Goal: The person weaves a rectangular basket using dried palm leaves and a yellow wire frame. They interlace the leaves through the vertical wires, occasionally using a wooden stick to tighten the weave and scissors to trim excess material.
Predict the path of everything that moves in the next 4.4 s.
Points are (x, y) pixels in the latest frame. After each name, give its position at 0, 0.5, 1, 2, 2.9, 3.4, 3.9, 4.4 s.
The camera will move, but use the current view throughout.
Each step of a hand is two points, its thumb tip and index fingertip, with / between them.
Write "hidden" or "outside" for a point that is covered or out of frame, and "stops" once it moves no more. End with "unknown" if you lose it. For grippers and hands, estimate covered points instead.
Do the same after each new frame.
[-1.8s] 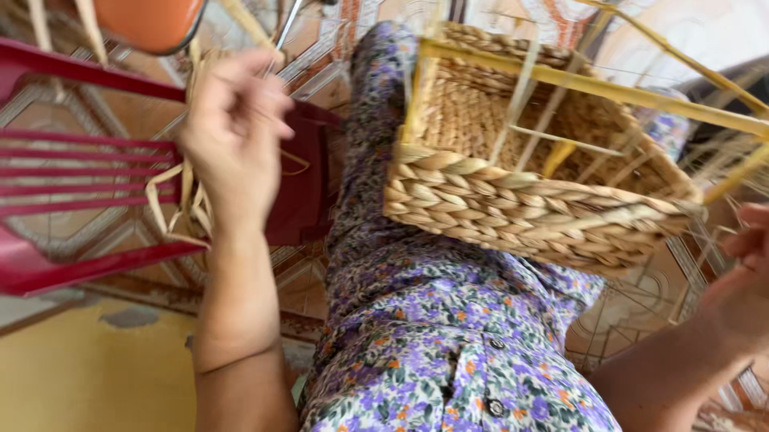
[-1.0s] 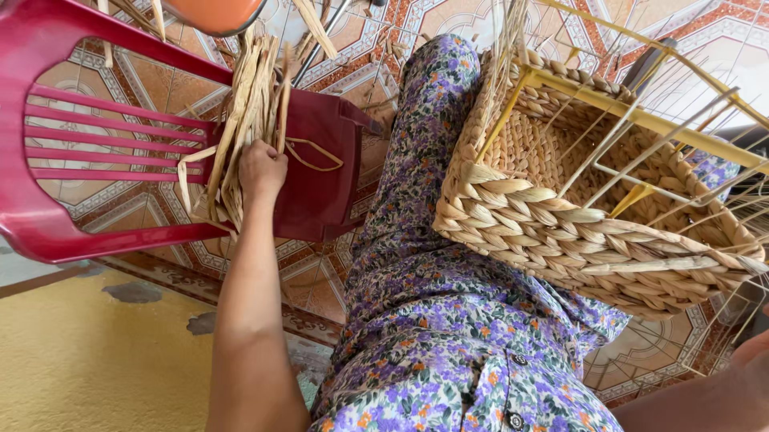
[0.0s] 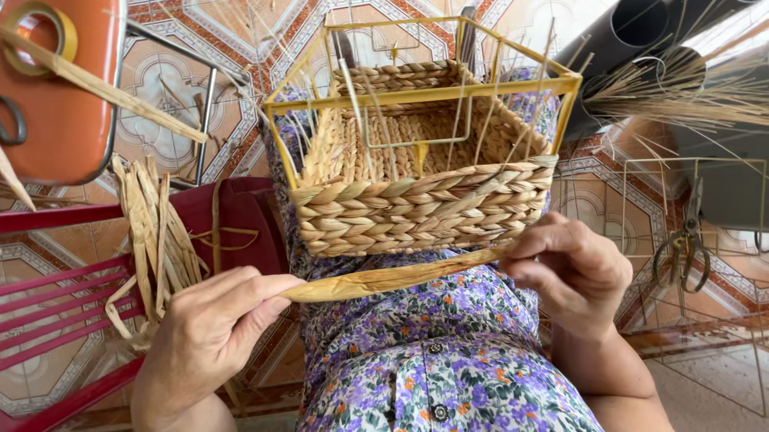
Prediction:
dried palm leaf strip: (390, 278) (324, 260) (332, 220) (315, 228) (317, 269) (433, 188) (369, 258) (369, 258)
left hand: (288, 300)/(292, 273) (456, 214)/(459, 189) (494, 185)/(493, 169) (455, 191)/(463, 171) (474, 204)/(469, 176) (434, 202)/(419, 185) (233, 226)/(216, 223) (158, 231)/(174, 228)
right hand: (507, 268)/(517, 250) (533, 184)/(535, 167) (518, 185)/(532, 181) (540, 147)/(534, 149) (481, 164)/(479, 159) (549, 150)/(552, 151) (657, 170)/(647, 167) (439, 235)/(421, 224)

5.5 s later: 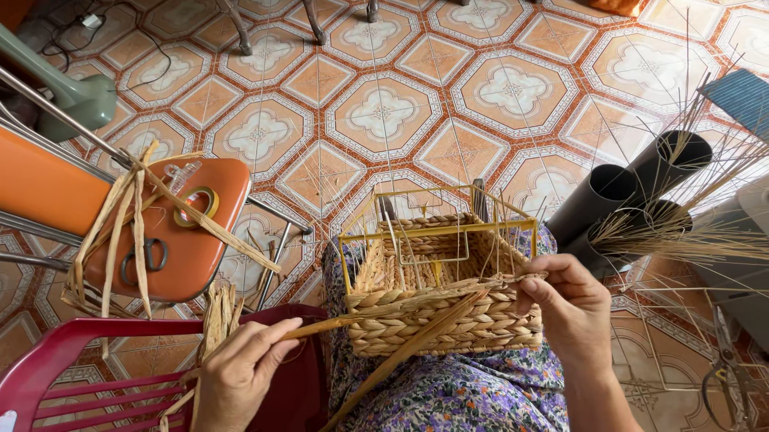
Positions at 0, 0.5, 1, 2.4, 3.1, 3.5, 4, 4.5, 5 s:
dried palm leaf strip: (402, 353) (402, 353) (402, 353) (402, 353) (402, 353) (350, 356) (359, 356) (356, 384) (373, 366)
dried palm leaf strip: (402, 305) (384, 306) (374, 297) (441, 296) (479, 289) (492, 297) (493, 304) (478, 294) (484, 293)
left hand: (295, 343)/(294, 318) (254, 336)/(250, 318) (220, 323)/(212, 302) (396, 310)/(401, 304) (471, 294)/(468, 281) (480, 301)/(474, 293) (480, 297)/(470, 293) (468, 332)/(461, 294) (461, 318)/(468, 287)
right hand: (531, 283)/(528, 273) (557, 279)/(553, 271) (548, 282)/(543, 275) (511, 303)/(499, 288) (496, 284)/(497, 274) (504, 314)/(515, 306) (497, 322)/(503, 311) (492, 274)/(501, 276) (494, 274)/(503, 276)

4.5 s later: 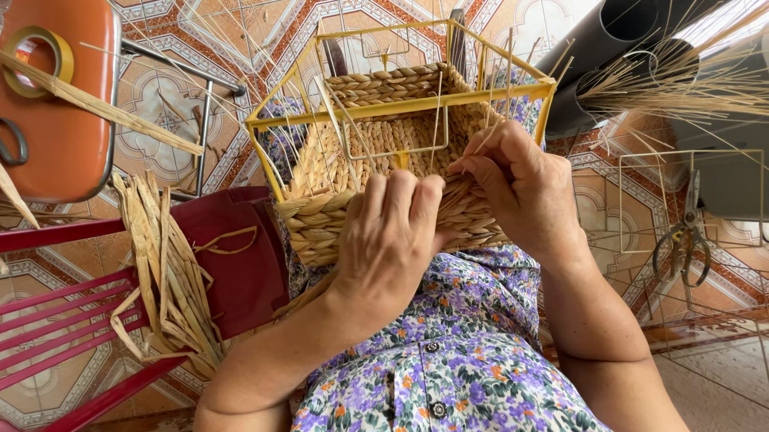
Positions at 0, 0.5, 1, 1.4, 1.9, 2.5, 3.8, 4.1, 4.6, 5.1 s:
woven basket with yellow wire frame: (400, 150) (403, 149) (402, 148) (406, 148) (407, 149) stops
dried palm leaf strip: (310, 294) (328, 274) (399, 187) (335, 191) (275, 203) (389, 277) (278, 262) (400, 220) (375, 267) (375, 267)
dried palm leaf strip: (452, 180) (460, 179) (352, 181) (259, 183) (299, 234) (349, 211) (320, 131) (306, 122) (318, 111) (296, 180)
left hand: (437, 223)/(432, 183) (430, 208)/(441, 173) (396, 211)/(383, 182) (432, 185)/(437, 169) (428, 236)/(424, 198) (321, 233)/(307, 217) (418, 228)/(406, 218) (401, 181)/(404, 171) (408, 166)/(409, 158) (382, 176)/(383, 176)
right hand: (471, 154)/(482, 157) (473, 154)/(485, 157) (432, 188)/(434, 171) (457, 171)/(458, 159) (444, 178)/(430, 162) (446, 161)/(453, 163) (435, 174)/(434, 163) (449, 203)/(430, 165) (438, 186)/(434, 154) (453, 160)/(459, 149)

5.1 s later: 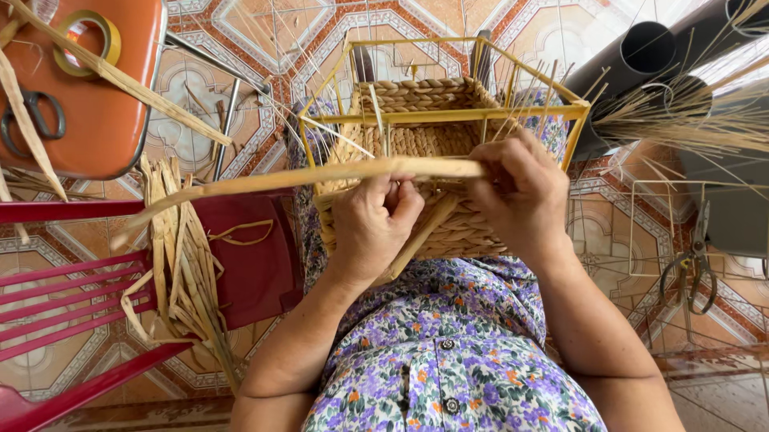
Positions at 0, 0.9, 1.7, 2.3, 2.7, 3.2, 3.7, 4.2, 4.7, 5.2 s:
woven basket with yellow wire frame: (435, 156) (435, 158) (453, 155) (453, 158) (449, 158) (451, 160) (453, 158) stops
dried palm leaf strip: (324, 175) (611, 168) (609, 229) (587, 219) (546, 199) (432, 194) (393, 209) (401, 293) (353, 197) (389, 221)
left hand: (406, 179)/(407, 178) (400, 202)/(390, 212) (419, 222)/(410, 201) (394, 231)/(388, 212) (341, 210)/(356, 211) (334, 222)/(348, 217) (296, 236)/(312, 231) (307, 300)/(326, 301) (481, 275)/(455, 199) (335, 246)/(358, 230)
right hand: (477, 169)/(485, 158) (482, 173)/(493, 170) (494, 194)/(507, 192) (491, 188)/(508, 183) (499, 190)/(515, 183) (492, 188)/(507, 178) (574, 186)/(569, 171) (551, 194)/(544, 190) (504, 191)/(497, 174) (492, 188)/(495, 179)

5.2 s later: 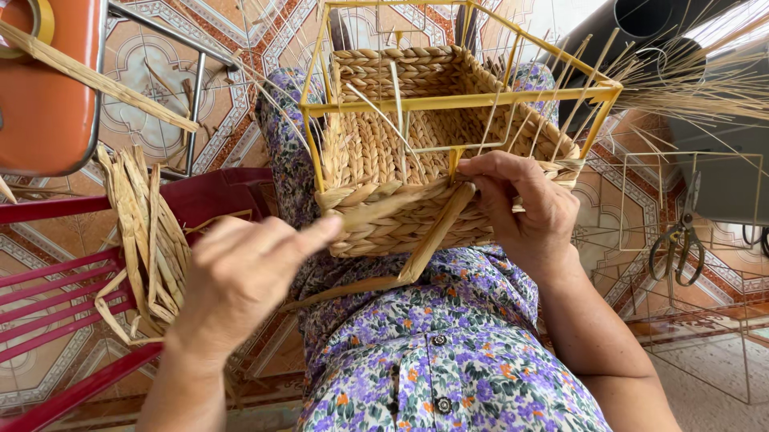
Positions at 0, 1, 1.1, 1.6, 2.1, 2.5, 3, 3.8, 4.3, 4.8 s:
dried palm leaf strip: (413, 269) (262, 242) (280, 235) (237, 148) (322, 276) (269, 198) (266, 194) (179, 128) (259, 170) (212, 181)
dried palm leaf strip: (373, 212) hidden hidden hidden (294, 219) (346, 212) (407, 204) (340, 177) (311, 209) (352, 184)
left hand: (317, 238)/(341, 221) (405, 171)/(403, 166) (409, 168)/(411, 157) (426, 224)/(404, 196) (432, 193)/(437, 166) (354, 191)/(345, 164) (385, 210)/(377, 206) (413, 189)/(394, 167) (378, 200)/(381, 185) (328, 194)/(306, 176)
right hand: (481, 171)/(483, 162) (441, 177)/(442, 166) (440, 179)/(441, 171) (448, 170)/(448, 158) (460, 159)/(455, 148) (441, 169)/(444, 160) (463, 178)/(454, 153) (440, 183)/(434, 165) (416, 169)/(415, 163) (412, 181)/(411, 172)

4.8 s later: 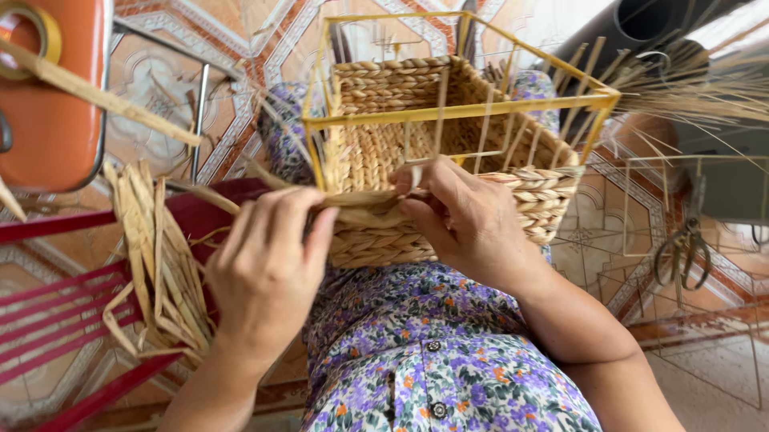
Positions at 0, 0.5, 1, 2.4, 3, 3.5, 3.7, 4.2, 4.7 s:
woven basket with yellow wire frame: (445, 154) (436, 152) (415, 155) (408, 151) (420, 160) (443, 152) (455, 155) stops
dried palm leaf strip: (354, 199) (370, 206) (281, 206) (275, 177) (305, 200) (250, 196) (251, 202) (161, 172) (192, 217)
left hand: (330, 208)/(309, 191) (351, 236)/(339, 203) (242, 207)/(248, 176) (299, 201)/(304, 165) (279, 205)/(267, 185) (322, 228)/(313, 207) (304, 244)/(298, 214) (369, 168)/(363, 178) (339, 187)/(359, 181)
right hand: (414, 194)/(412, 185) (396, 188)/(409, 172) (347, 212)/(338, 185) (341, 186)/(344, 168) (352, 179)/(363, 175) (357, 218)/(358, 186) (363, 220)/(360, 180) (394, 176)/(397, 164) (396, 167)/(394, 160)

